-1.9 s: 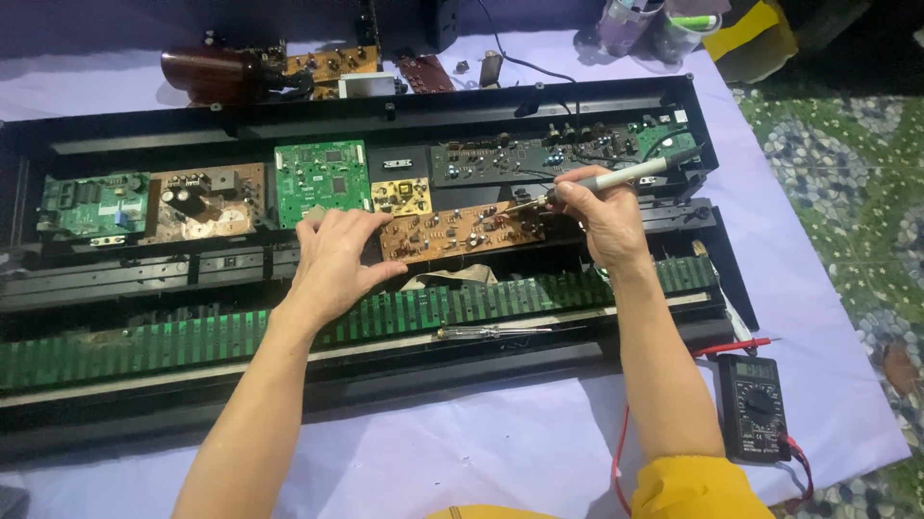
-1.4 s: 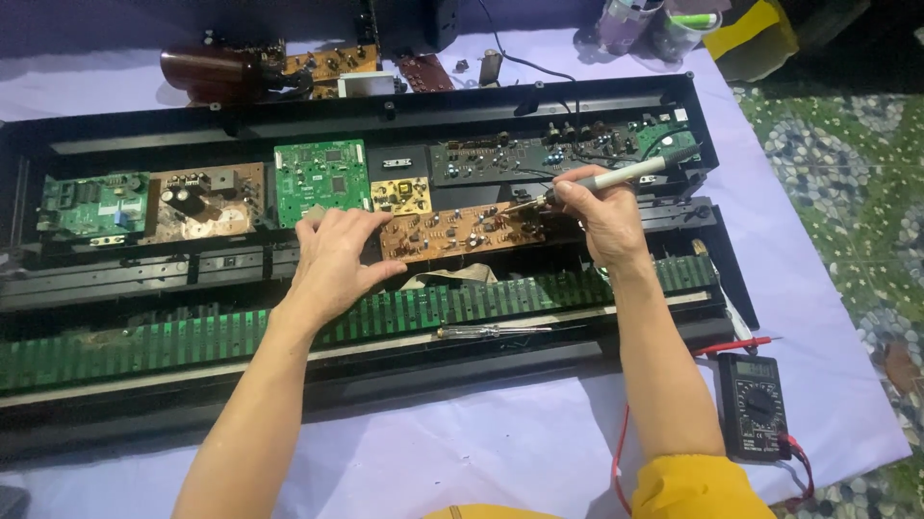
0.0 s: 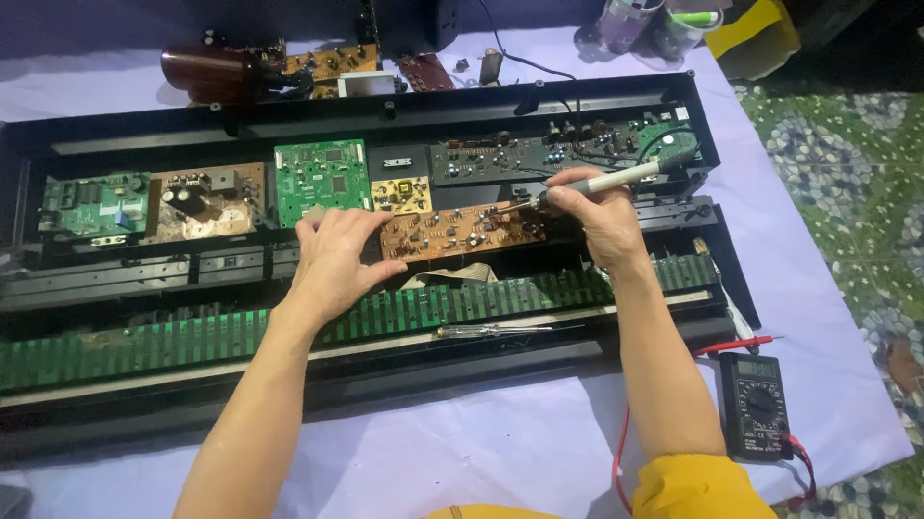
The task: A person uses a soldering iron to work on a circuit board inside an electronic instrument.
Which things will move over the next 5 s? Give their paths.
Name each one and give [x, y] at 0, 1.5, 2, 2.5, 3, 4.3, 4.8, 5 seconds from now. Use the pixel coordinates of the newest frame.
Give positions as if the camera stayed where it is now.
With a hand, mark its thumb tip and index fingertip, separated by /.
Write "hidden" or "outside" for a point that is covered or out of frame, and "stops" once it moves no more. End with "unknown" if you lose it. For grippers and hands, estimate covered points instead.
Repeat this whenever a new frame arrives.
right hand: [545, 189]/[550, 178] [546, 208]/[551, 184] [548, 204]/[554, 181] [545, 204]/[551, 181] [550, 199]/[555, 180] [556, 192]/[561, 177] stops

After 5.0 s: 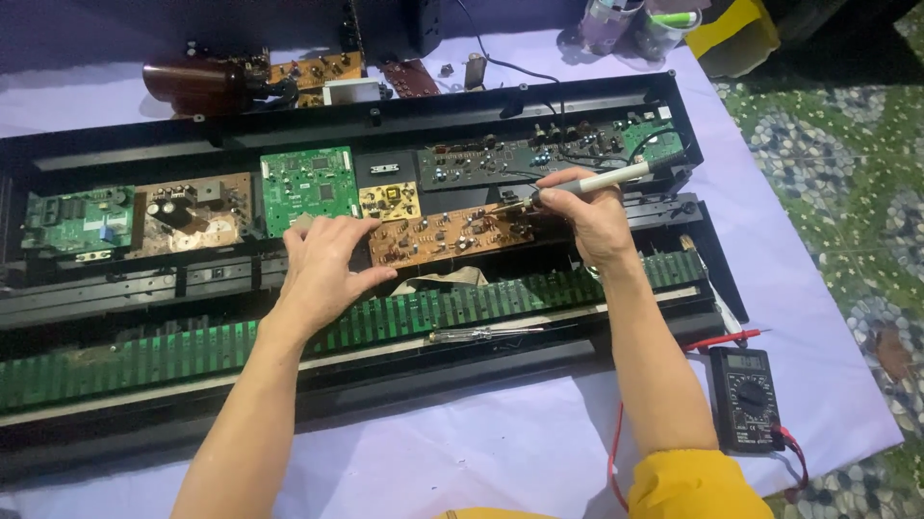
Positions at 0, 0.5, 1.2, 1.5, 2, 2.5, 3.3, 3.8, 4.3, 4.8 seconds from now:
soldering iron with white and grey handle: [586, 183] [586, 186] [585, 185] [587, 187] [591, 186] [586, 187] [590, 185] [581, 189] [579, 192] [604, 177]
right hand: [540, 195]/[544, 180] [542, 199]/[547, 183] [534, 190]/[540, 184] [536, 190]/[540, 181] [538, 191]/[543, 181] [538, 192]/[543, 181] [543, 190]/[546, 181] [535, 198]/[538, 185] [535, 204]/[539, 186] [557, 180]/[558, 179]

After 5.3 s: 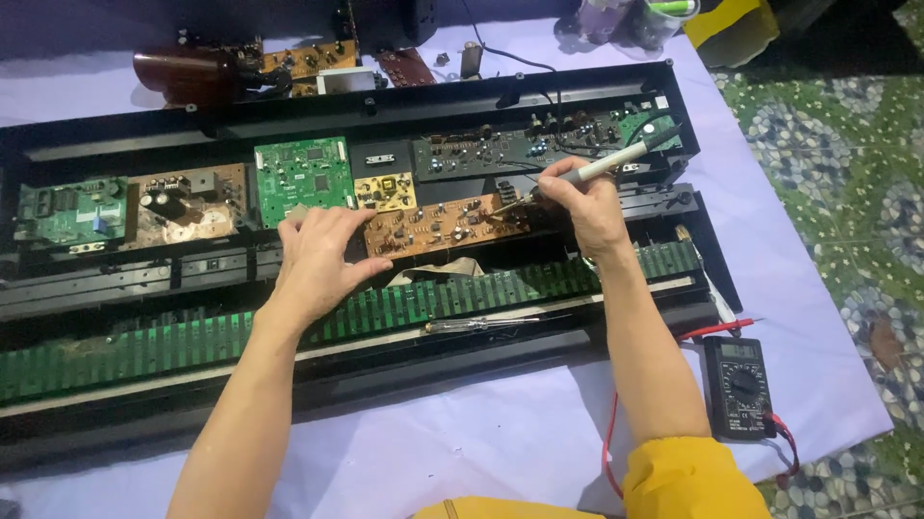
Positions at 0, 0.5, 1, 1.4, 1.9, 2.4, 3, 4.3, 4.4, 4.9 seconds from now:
soldering iron with white and grey handle: [586, 172] [590, 170] [592, 170] [591, 170] [591, 169] [603, 167] [610, 164] [586, 169] stops
right hand: [538, 181]/[540, 179] [542, 176]/[543, 174] [543, 177]/[545, 175] [541, 178]/[544, 177] [541, 177]/[543, 177] [554, 171]/[555, 174] [564, 169]/[565, 175] [539, 176]/[541, 177] [534, 177]/[537, 177] [533, 176]/[535, 172]

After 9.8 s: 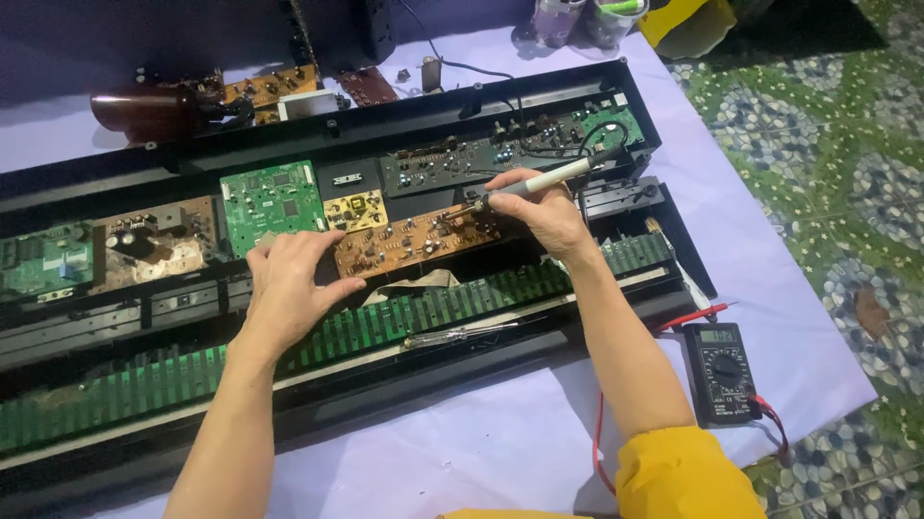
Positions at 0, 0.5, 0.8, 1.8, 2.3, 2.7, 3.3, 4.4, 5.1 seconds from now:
soldering iron with white and grey handle: [531, 183] [532, 183] [533, 184] [537, 181] [535, 182] [534, 185] [552, 175] [583, 163] [552, 172]
right hand: [488, 200]/[492, 186] [486, 199]/[490, 185] [488, 199]/[492, 183] [492, 192]/[492, 181] [488, 196]/[489, 183] [484, 199]/[487, 185] [502, 181]/[503, 175] [539, 162]/[539, 168] [505, 183]/[506, 179]

